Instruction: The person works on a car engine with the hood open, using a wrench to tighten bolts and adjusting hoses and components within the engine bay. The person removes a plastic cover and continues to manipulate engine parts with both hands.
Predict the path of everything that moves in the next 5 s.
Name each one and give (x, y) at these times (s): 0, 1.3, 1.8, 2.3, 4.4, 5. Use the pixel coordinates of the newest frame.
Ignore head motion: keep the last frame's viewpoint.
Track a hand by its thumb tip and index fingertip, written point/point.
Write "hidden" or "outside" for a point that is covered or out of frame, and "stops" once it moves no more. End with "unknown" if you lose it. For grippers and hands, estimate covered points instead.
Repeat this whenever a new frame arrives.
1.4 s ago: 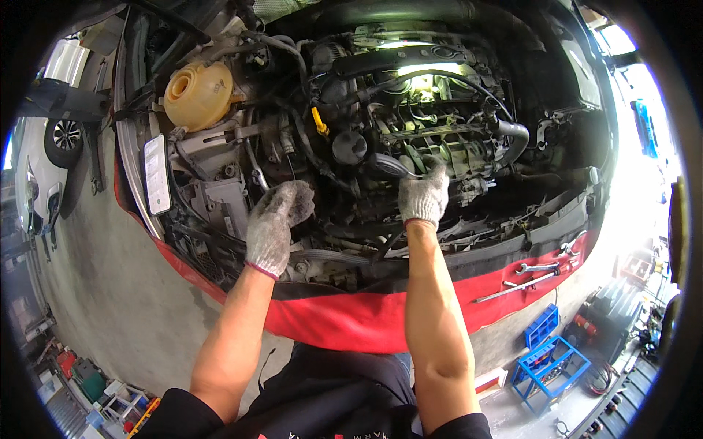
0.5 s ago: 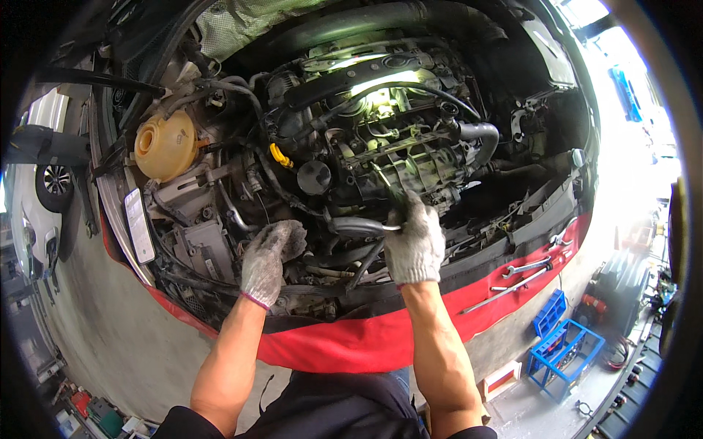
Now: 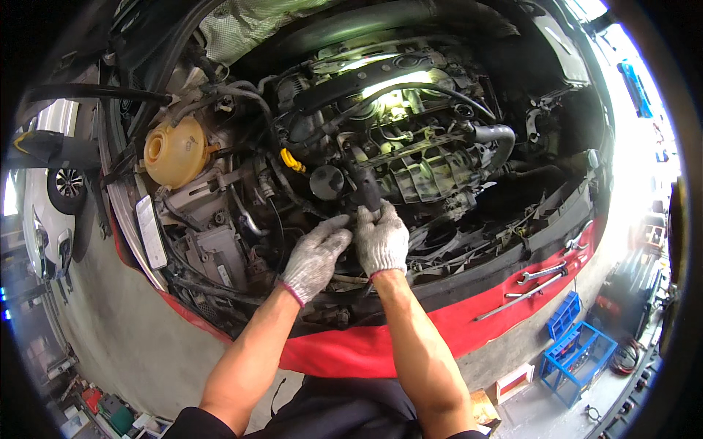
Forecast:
black-handled ratchet wrench: (369, 194) (323, 210) (336, 227) (362, 178) (396, 192) (390, 183)
left hand: (345, 236)/(347, 221) (324, 204)/(310, 179) (338, 239)/(323, 236) (261, 174)/(264, 154) (336, 190)/(348, 198) (351, 201)/(351, 201)
right hand: (365, 209)/(376, 202) (349, 207)/(359, 192) (354, 211)/(353, 195) (350, 197)/(352, 200) (359, 200)/(371, 206) (354, 199)/(369, 202)

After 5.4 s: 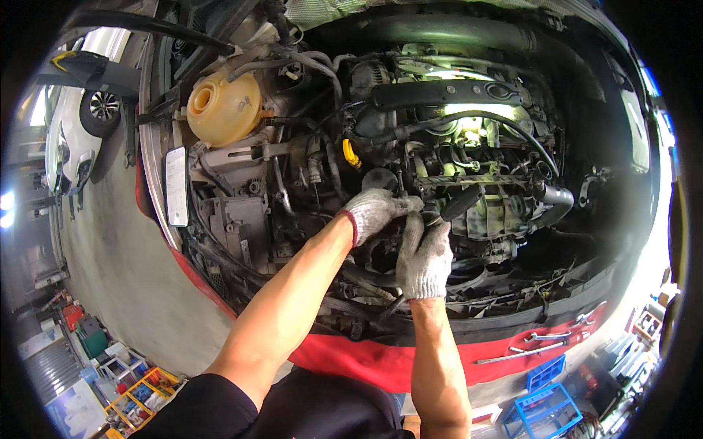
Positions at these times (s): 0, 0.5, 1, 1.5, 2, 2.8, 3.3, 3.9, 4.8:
black-handled ratchet wrench: (457, 207) (468, 211) (472, 213) (399, 200) (425, 219) (409, 241) (478, 205) (459, 205) (456, 208)
left hand: (410, 207)/(409, 208) (414, 199)/(418, 200) (421, 197)/(425, 199) (421, 207)/(419, 207) (428, 200)/(427, 203) (427, 199)/(427, 201) (408, 204)/(421, 200) (419, 204)/(420, 196) (421, 204)/(424, 201)
right hand: (415, 216)/(427, 219) (422, 217)/(439, 219) (427, 213)/(438, 210) (400, 219)/(414, 218) (422, 218)/(423, 210) (433, 209)/(425, 209) (436, 205)/(439, 209) (424, 207)/(441, 216) (423, 214)/(434, 218)

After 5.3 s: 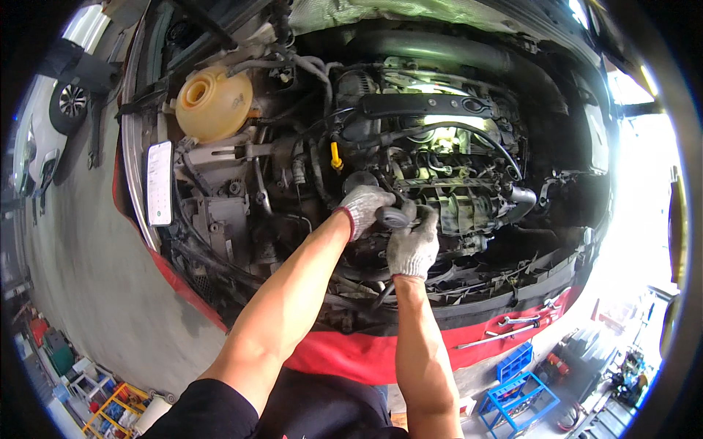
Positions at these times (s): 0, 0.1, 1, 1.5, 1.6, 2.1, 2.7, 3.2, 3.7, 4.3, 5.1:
black-handled ratchet wrench: (395, 218) (375, 226) (357, 227) (354, 227) (356, 223) (392, 222) (441, 210) (407, 194) (394, 212) (358, 219) (349, 222)
left hand: (385, 208)/(392, 201) (385, 199)/(386, 194) (399, 195)/(396, 198) (397, 195)/(387, 196) (393, 195)/(390, 197) (387, 191)/(390, 198) (391, 196)/(392, 199) (381, 195)/(389, 189) (381, 200)/(375, 201) (390, 193)/(389, 196) (387, 202)/(388, 202)
right hand: (409, 203)/(420, 210) (395, 209)/(412, 212) (392, 238)/(395, 218) (396, 238)/(396, 218) (395, 236)/(397, 217) (405, 210)/(384, 218) (408, 208)/(404, 221) (389, 210)/(398, 205) (382, 212)/(395, 204) (391, 211)/(408, 210) (384, 216)/(401, 207)

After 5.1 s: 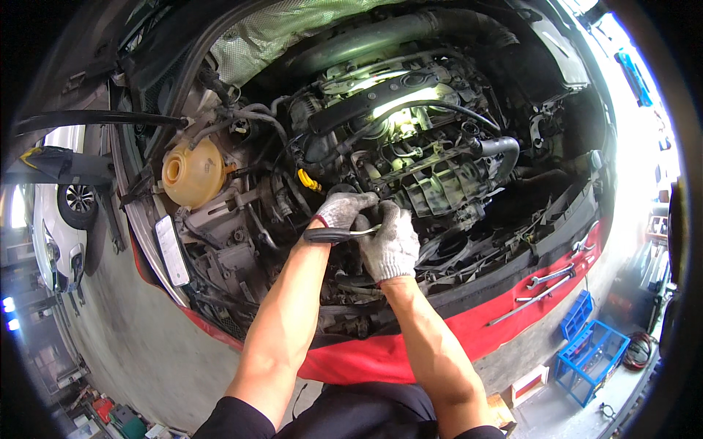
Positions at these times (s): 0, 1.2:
black-handled ratchet wrench: (337, 235) (377, 209)
left hand: (373, 203)/(376, 203) (341, 204)/(335, 195)
right hand: (368, 218)/(382, 204) (360, 219)/(364, 225)

